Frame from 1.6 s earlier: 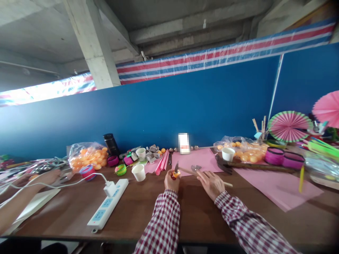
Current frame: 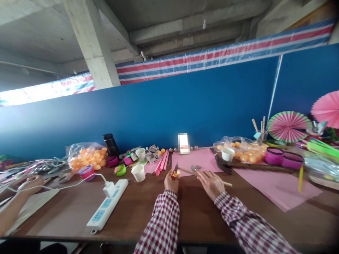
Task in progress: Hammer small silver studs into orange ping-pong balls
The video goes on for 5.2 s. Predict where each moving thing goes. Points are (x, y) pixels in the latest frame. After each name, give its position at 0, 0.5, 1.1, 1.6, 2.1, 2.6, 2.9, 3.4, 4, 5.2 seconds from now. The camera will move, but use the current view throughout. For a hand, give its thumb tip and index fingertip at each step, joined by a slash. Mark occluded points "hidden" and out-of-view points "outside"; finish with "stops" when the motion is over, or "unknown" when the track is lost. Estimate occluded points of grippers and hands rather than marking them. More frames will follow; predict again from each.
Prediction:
small wooden-handled hammer: (195, 174) (209, 168) (216, 171) (221, 175) stops
orange ping-pong ball with silver studs: (175, 174) (176, 174) (176, 174) (177, 174) (179, 173) (181, 175) (183, 176) stops
left hand: (179, 174)/(177, 170) (179, 174)/(175, 169) (180, 175)/(177, 170) (180, 175)/(177, 170) (183, 176)/(180, 169) (185, 177)/(183, 170) (186, 177)/(184, 171) (187, 180)/(185, 172) stops
right hand: (200, 177)/(197, 171) (212, 170)/(210, 164) (218, 170)/(218, 170) (200, 174)/(197, 172) (194, 172)/(193, 174) (192, 175)/(192, 177) (191, 176)/(190, 178) (189, 176)/(188, 177) stops

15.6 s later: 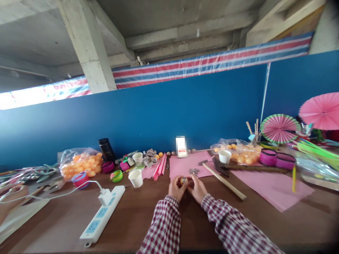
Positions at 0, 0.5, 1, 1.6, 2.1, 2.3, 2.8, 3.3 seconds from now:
small wooden-handled hammer: (220, 178) (218, 175) (217, 175) (208, 169) (193, 177) (192, 177) (190, 180) (191, 181)
orange ping-pong ball with silver studs: (184, 181) (180, 178) (179, 179) (176, 178) (171, 179) stops
left hand: (187, 181)/(185, 177) (185, 181)/(180, 173) (183, 181)/(179, 173) (182, 180)/(177, 173) (175, 181)/(169, 174) stops
right hand: (188, 186)/(186, 178) (210, 172)/(209, 167) (215, 177)/(217, 175) (213, 172)/(208, 163) (196, 180)/(193, 173) (196, 181)/(192, 172) (195, 182)/(190, 174) (195, 182)/(190, 174)

